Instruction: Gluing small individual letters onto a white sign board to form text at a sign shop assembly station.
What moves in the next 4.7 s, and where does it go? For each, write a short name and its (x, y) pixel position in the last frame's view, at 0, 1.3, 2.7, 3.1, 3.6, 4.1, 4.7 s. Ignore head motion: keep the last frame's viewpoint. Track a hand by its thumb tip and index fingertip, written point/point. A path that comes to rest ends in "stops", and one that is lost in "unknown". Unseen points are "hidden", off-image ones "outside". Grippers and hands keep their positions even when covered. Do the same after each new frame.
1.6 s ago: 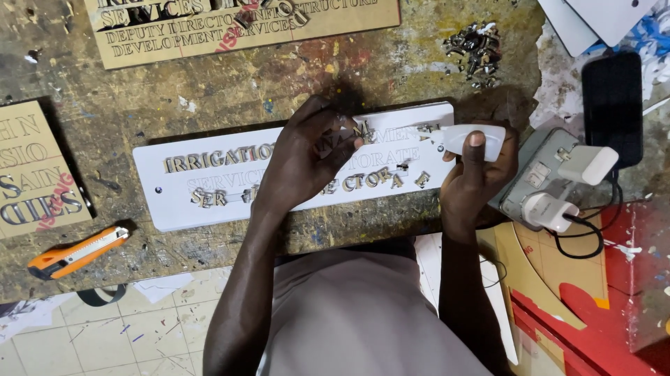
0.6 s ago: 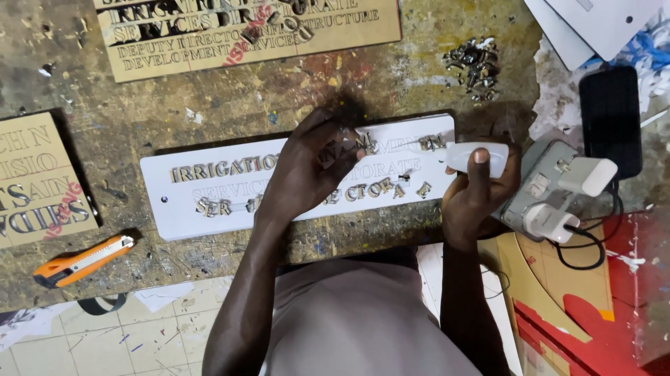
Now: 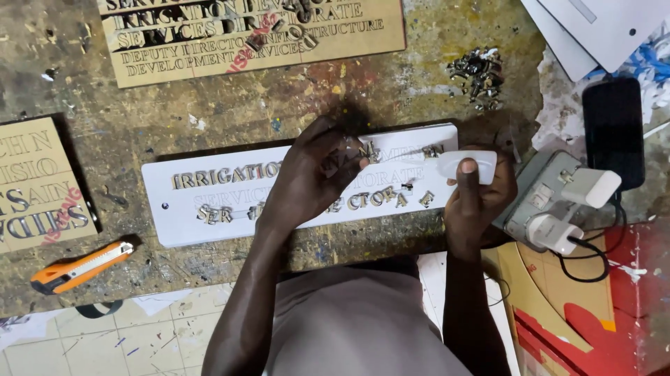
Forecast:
small white glue bottle: (467, 166) (471, 165) (428, 93) (434, 85) stops
gold letter M: (368, 151) (368, 151) (365, 156) (360, 162) (380, 159) (383, 168) (404, 154)
left hand: (365, 161)/(359, 150) (363, 162)/(359, 151) (366, 169)/(359, 148) (353, 168)/(358, 134) (367, 175)/(374, 151) (375, 182)/(378, 154) (386, 171)/(386, 141)
right hand: (472, 162)/(467, 165) (471, 162)/(472, 158) (412, 91)/(429, 73) (438, 143)/(438, 147) (387, 173)/(378, 152) (391, 182)/(384, 162) (416, 160)/(411, 147)

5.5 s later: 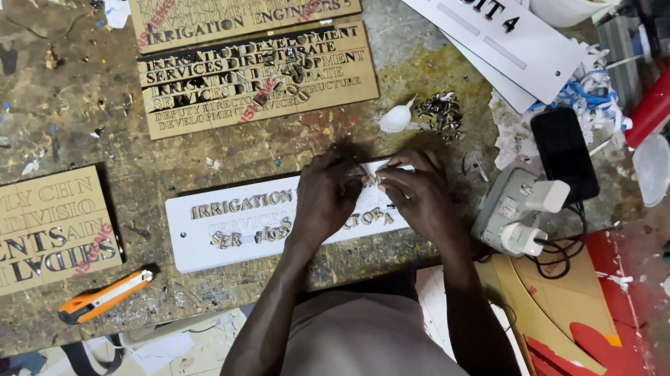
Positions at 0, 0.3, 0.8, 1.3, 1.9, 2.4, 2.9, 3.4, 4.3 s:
right hand: (383, 186)/(378, 176) (382, 187)/(377, 176) (381, 186)/(377, 175) (384, 185)/(378, 176) (382, 185)/(378, 176) (382, 184)/(377, 176) (383, 184)/(377, 176) (386, 185)/(377, 167) (399, 187)/(380, 186)

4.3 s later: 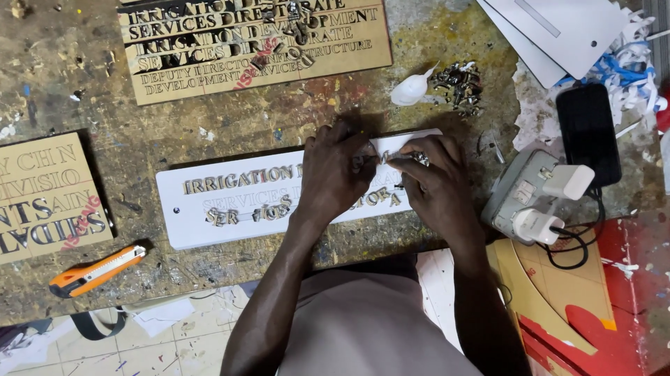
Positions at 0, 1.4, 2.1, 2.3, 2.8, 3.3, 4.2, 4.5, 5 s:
right hand: (409, 167)/(389, 166) (414, 180)/(391, 174) (412, 183)/(387, 169) (412, 184)/(389, 170) (415, 185)/(391, 178) (416, 180)/(391, 173) (415, 186)/(390, 174) stops

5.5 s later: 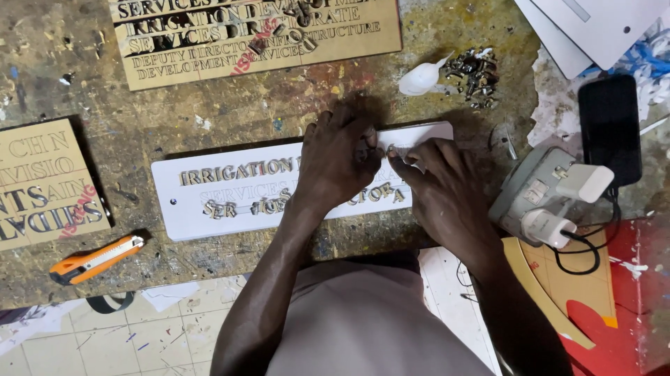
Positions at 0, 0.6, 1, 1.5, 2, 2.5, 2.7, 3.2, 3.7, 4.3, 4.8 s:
small white glue bottle: (420, 79) (420, 79) (420, 79) (420, 79) (420, 79) (420, 79) (420, 79) (420, 79) (451, 91) (495, 157) (484, 174)
gold letter E: hidden hidden hidden hidden hidden hidden hidden (424, 152) (428, 155) (398, 147) (383, 150)
left hand: (378, 156)/(368, 150) (357, 163)/(364, 146) (327, 166)/(327, 157) (327, 168)/(328, 161) (328, 167)/(326, 158) (365, 166)/(367, 147) (371, 159)/(369, 139) (378, 158)/(367, 142) (412, 167)/(413, 141) (393, 159)/(392, 138) (383, 158)/(373, 151)
right hand: (421, 182)/(395, 172) (411, 178)/(392, 165) (383, 162)/(378, 154) (384, 160)/(376, 151) (382, 163)/(376, 152) (399, 161)/(382, 148) (416, 158)/(394, 142) (444, 121)/(444, 104) (449, 102)/(457, 65) (504, 159)/(506, 140) (492, 170)/(490, 164)

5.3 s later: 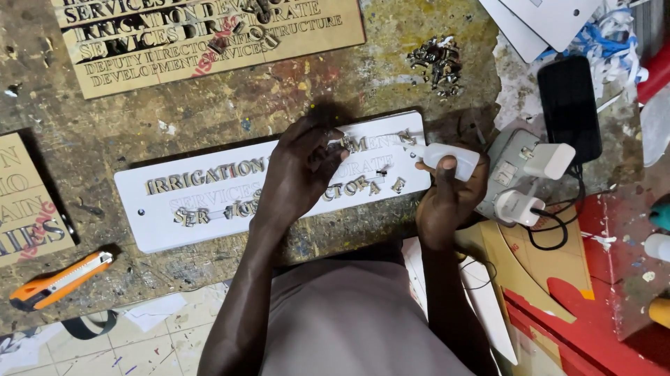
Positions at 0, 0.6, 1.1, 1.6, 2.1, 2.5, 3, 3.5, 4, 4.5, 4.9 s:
small white glue bottle: (451, 160) (450, 160) (447, 157) (447, 159) (447, 162) (453, 162) (455, 162) (448, 159) (455, 161) (416, 98) (391, 68)
gold letter E: (344, 142) (344, 143) (346, 142) (345, 143) (346, 142) (348, 141) (346, 141) (346, 142) (345, 143) (358, 151) (357, 152)
left hand: (348, 151)/(343, 137) (355, 150)/(351, 133) (352, 150)/(348, 133) (357, 149)/(352, 132) (354, 150)/(349, 134) (354, 150)/(349, 134) (356, 150)/(351, 133) (357, 150)/(351, 133) (347, 152)/(343, 137) (355, 161)/(349, 149) (357, 161)/(348, 153)
right hand: (453, 159)/(456, 153) (453, 156)/(455, 151) (446, 155)/(450, 150) (448, 156)/(450, 151) (450, 158)/(450, 154) (456, 158)/(457, 155) (460, 157)/(458, 155) (449, 156)/(451, 151) (454, 161)/(462, 152) (404, 106)/(419, 81) (406, 90)/(440, 45)

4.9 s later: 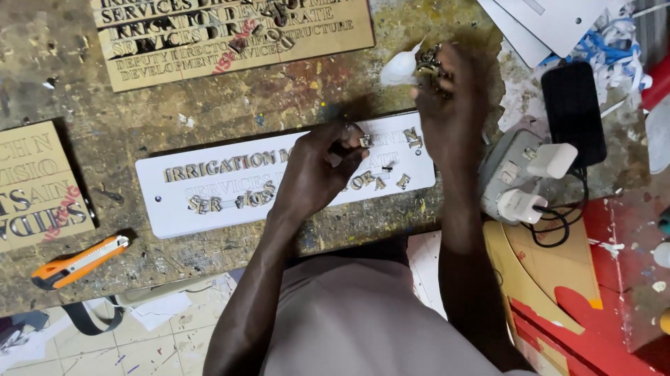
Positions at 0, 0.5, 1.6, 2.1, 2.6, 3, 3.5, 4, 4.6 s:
gold letter E: (365, 141) (376, 142) (376, 137) stops
left hand: (366, 153)/(357, 145) (370, 152)/(370, 140) (381, 132)/(375, 125) (384, 131)/(378, 127) (383, 138)/(375, 129) stops
right hand: (414, 89)/(447, 46) (382, 148)/(383, 136) (387, 142)/(383, 133) (385, 137)/(380, 127) (385, 141)/(381, 132) (384, 141)/(380, 132) (394, 133)/(388, 119) (389, 131)/(379, 120) (389, 135)/(381, 132)

